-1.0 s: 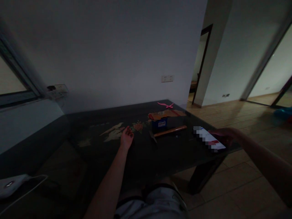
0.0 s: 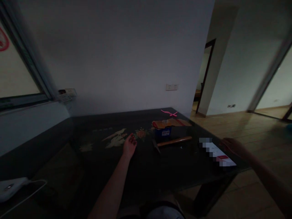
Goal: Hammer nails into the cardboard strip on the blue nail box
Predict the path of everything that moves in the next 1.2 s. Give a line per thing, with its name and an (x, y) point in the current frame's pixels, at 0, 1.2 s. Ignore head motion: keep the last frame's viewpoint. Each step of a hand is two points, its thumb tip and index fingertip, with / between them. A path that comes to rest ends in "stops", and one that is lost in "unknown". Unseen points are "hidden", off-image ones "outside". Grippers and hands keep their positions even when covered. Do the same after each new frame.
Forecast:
right hand: (220, 141)/(221, 147) (123, 150)/(128, 153)

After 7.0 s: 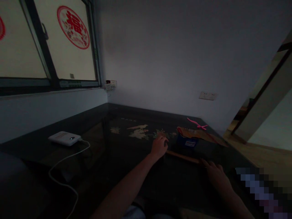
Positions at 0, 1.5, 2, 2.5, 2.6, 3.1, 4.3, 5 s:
wooden-handled hammer: (183, 157) hidden (145, 133) stops
blue nail box: (188, 143) (188, 143) (188, 143) (189, 142) (189, 141) (185, 142) (164, 158) (165, 158)
brown cardboard strip with red tape: (199, 135) (199, 135) (199, 135) (200, 135) (200, 135) (197, 135) (180, 148) (183, 149)
left hand: (165, 144)/(168, 142) (160, 137)/(163, 137) (162, 136)/(166, 137) (167, 145)/(171, 146) (167, 146)/(171, 146) (166, 143)/(169, 143) (165, 141)/(163, 140) (163, 143)/(162, 142)

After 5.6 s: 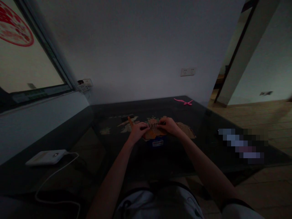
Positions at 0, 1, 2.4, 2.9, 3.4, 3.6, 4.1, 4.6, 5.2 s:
left hand: (150, 128)/(150, 129) (147, 128)/(149, 130) (109, 141)/(110, 141) (110, 141)/(112, 138) (109, 142)/(112, 139) (109, 142)/(111, 139) (108, 142)/(112, 140) (109, 140)/(112, 139) (154, 128)/(153, 126)
right hand: (157, 126)/(159, 127) (150, 131)/(154, 132) (150, 131)/(153, 133) (151, 126)/(154, 129) (117, 139)/(116, 141) (117, 136)/(116, 138) (114, 142)/(111, 141) (137, 173)/(129, 170) (158, 127)/(155, 125)

